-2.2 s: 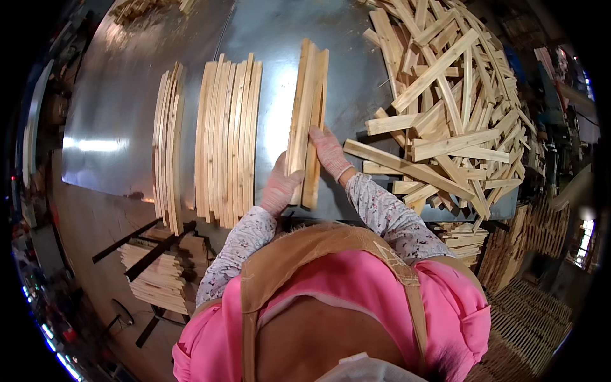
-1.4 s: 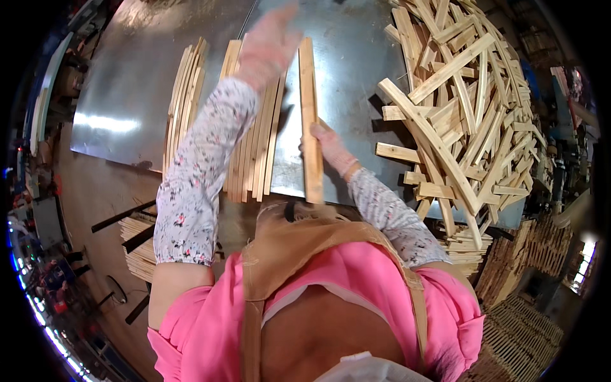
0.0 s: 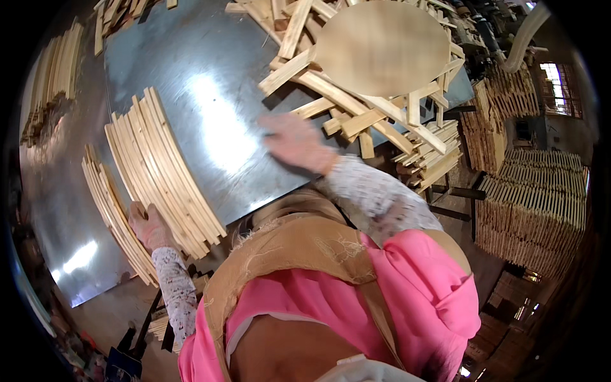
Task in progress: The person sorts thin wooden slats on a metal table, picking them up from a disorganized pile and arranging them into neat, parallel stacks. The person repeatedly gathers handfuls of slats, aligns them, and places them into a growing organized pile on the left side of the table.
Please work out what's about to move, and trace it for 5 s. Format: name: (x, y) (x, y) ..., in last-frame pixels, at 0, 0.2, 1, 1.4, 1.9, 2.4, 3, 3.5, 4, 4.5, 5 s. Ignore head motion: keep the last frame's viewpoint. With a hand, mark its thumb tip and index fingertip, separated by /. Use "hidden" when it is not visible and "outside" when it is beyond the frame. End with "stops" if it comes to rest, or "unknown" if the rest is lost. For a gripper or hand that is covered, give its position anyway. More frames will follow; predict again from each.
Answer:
wide stack of wooden slats: (160, 177) (160, 177) (160, 177) (160, 177) (160, 177) (160, 177) (160, 177) (160, 177) (160, 177) (164, 174) (163, 159)
pair of wooden slats: hidden hidden (377, 72) (354, 42) (263, 92) (210, 131) hidden hidden hidden hidden hidden
pair of thin wooden slats: hidden hidden (420, 86) (457, 82) (300, 55) (254, 109) (232, 120) hidden hidden hidden hidden
curved wooden slat: hidden hidden hidden hidden hidden hidden hidden (166, 162) (106, 212) (106, 231) (106, 231)
left hand: (150, 202)/(132, 201) (157, 194)/(136, 191) (359, 81)/(366, 81) (346, 89)/(360, 62) (249, 70)/(242, 74) (218, 129)/(194, 133) (213, 160)/(194, 148) (193, 175)/(192, 164) (123, 229)/(112, 233) (138, 173)/(124, 174) (148, 170)/(132, 161)
right hand: (276, 135)/(274, 115) (394, 120)/(400, 99) (422, 137)/(427, 127) (449, 126)/(442, 113) (339, 126)/(325, 112) (289, 144)/(274, 129) (260, 157)/(254, 162) (235, 201)/(234, 179) (281, 49)/(286, 32) (196, 173)/(210, 139) (188, 134)/(195, 105)

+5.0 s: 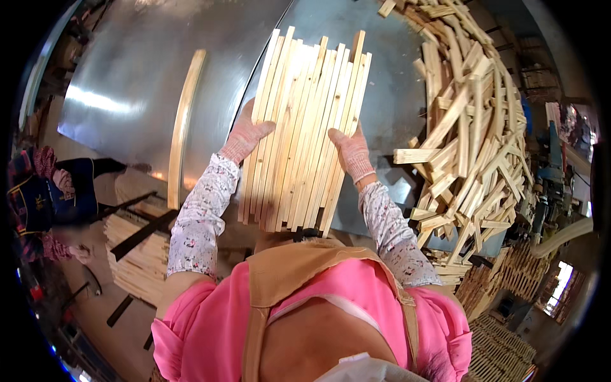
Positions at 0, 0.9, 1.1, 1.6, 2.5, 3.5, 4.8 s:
wide stack of wooden slats: (304, 132) (300, 132) (300, 130) (304, 125) (310, 127) (296, 150) (177, 101)
few curved wooden slats: hidden hidden hidden hidden (353, 127) (319, 122) (149, 102)
left hand: (273, 123)/(259, 99) (256, 131)/(250, 114) (244, 138)/(253, 122) (315, 56)/(311, 47) (332, 24)/(338, 35) (317, 68)/(322, 75) (148, 101)/(144, 99)
right hand: (330, 131)/(346, 115) (340, 152)/(351, 127) (344, 161)/(346, 141) (344, 97)/(346, 87) (373, 52)/(367, 56) (330, 76)/(328, 74) (199, 110)/(226, 91)

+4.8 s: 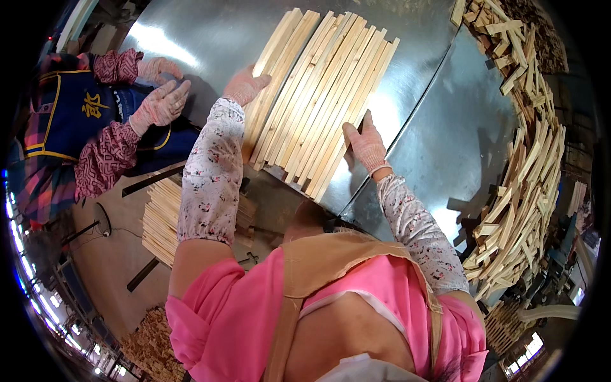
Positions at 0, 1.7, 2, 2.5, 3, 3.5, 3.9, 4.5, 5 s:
wide stack of wooden slats: (320, 100) (340, 83) (340, 83) (340, 83) (340, 83) (340, 83) (340, 83) hidden hidden
few curved wooden slats: (268, 78) (255, 67) (255, 67) (255, 67) hidden hidden hidden hidden hidden
curved wooden slat: hidden (251, 91) (326, 117) (392, 146) (406, 158) stops
bundle of wooden slats: hidden hidden hidden hidden (462, 197) (490, 190) (448, 196) (444, 197) (453, 199)
left hand: (271, 78)/(258, 69) (291, 103)/(301, 96) (312, 96)/(340, 108) (381, 152)/(372, 131) (451, 198)/(443, 193) (474, 194)/(475, 177) (438, 196)/(435, 189) (423, 180)/(432, 189) (440, 193)/(441, 200)
right hand: (345, 124)/(369, 111) (297, 100)/(305, 94) (369, 129)/(370, 120) (464, 193)/(487, 194) (520, 191)/(525, 194) (459, 231)/(460, 223) (465, 270)/(471, 258) (444, 207)/(439, 202) (494, 241)/(503, 227)

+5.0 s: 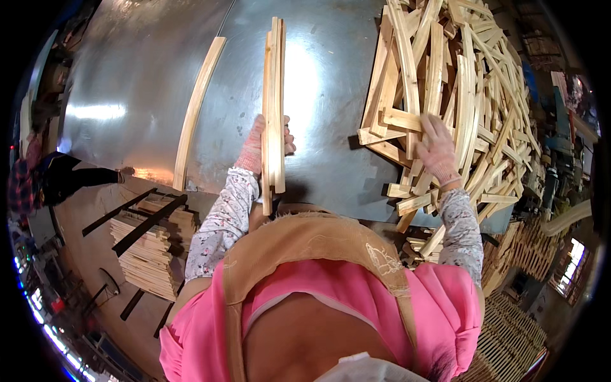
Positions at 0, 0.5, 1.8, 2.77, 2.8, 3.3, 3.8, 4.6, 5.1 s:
bundle of wooden slats: (273, 113) (240, 119) (258, 109) stops
curved wooden slat: hidden hidden (191, 117) (140, 128) stops
flat wooden slat: hidden (349, 46) (336, 117) (317, 92) (308, 86) (451, 163) (459, 268) (451, 250) hidden
left hand: (259, 116)/(284, 123) (243, 123)/(251, 123) (186, 151)/(177, 136) (247, 114)/(240, 89) (245, 107)/(239, 81) (290, 113)/(281, 86) (372, 75)/(361, 72) (368, 59)/(351, 57) (350, 70)/(337, 70)
right hand: (423, 140)/(422, 114) (364, 71)/(368, 54) (249, 101)/(279, 80) (317, 125)/(334, 103) (312, 124)/(328, 99) (436, 170)/(453, 167) (453, 266)/(452, 269) (451, 252)/(449, 245) (447, 239)/(446, 239)

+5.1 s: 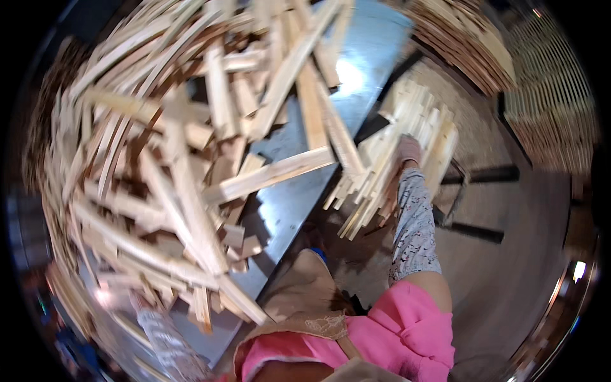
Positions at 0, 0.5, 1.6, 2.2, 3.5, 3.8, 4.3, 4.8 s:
bundle of wooden slats: (147, 333) (147, 333) (142, 321) (144, 328) (157, 332) (157, 332) (157, 332) (160, 324)
wooden slat: hidden (87, 236) (94, 244) (114, 257) (156, 306) (155, 318) stops
left hand: (122, 273)/(129, 271) (137, 272)/(144, 269) (177, 335)/(160, 331) (169, 338)/(153, 334) (170, 363)/(163, 363) (172, 359)/(160, 356) (180, 370)/(175, 366) (180, 366)/(169, 366)
right hand: (402, 138)/(405, 136) (401, 141)/(412, 132) (106, 270)/(100, 268) (125, 276)/(124, 271) (157, 320)/(159, 309) (166, 337)/(154, 316) stops

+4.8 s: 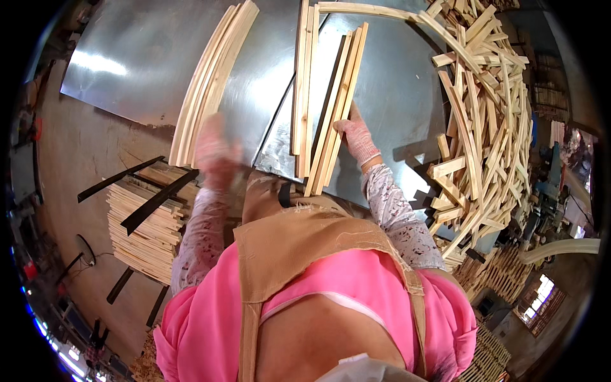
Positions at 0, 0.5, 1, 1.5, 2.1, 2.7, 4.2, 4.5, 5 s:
bundle of wooden slats: (325, 103) (282, 79) (270, 77) (298, 71) (290, 98) (290, 83) (286, 72) (294, 66) (307, 64)
pair of wooden slats: hidden (422, 22) (370, 1) (368, 50) (346, 104) (319, 101) hidden hidden hidden
pair of curved wooden slats: hidden hidden hidden hidden (438, 71) (438, 71) (412, 51) (453, 55) (346, 101)
left hand: (243, 137)/(223, 111) (304, 123)/(271, 90) (289, 136)/(268, 98) (310, 130)/(294, 89) (216, 132)/(205, 113) (300, 144)/(273, 106) (281, 142)/(269, 109) (304, 130)/(286, 99) (285, 99)/(293, 101)
right hand: (335, 124)/(343, 100) (330, 85)/(326, 76) (389, 16)/(386, 4) (360, 46)/(355, 45) (339, 114)/(350, 104) (320, 103)/(302, 102) (417, 76)/(423, 59) (426, 35)/(423, 41) (337, 84)/(346, 91)

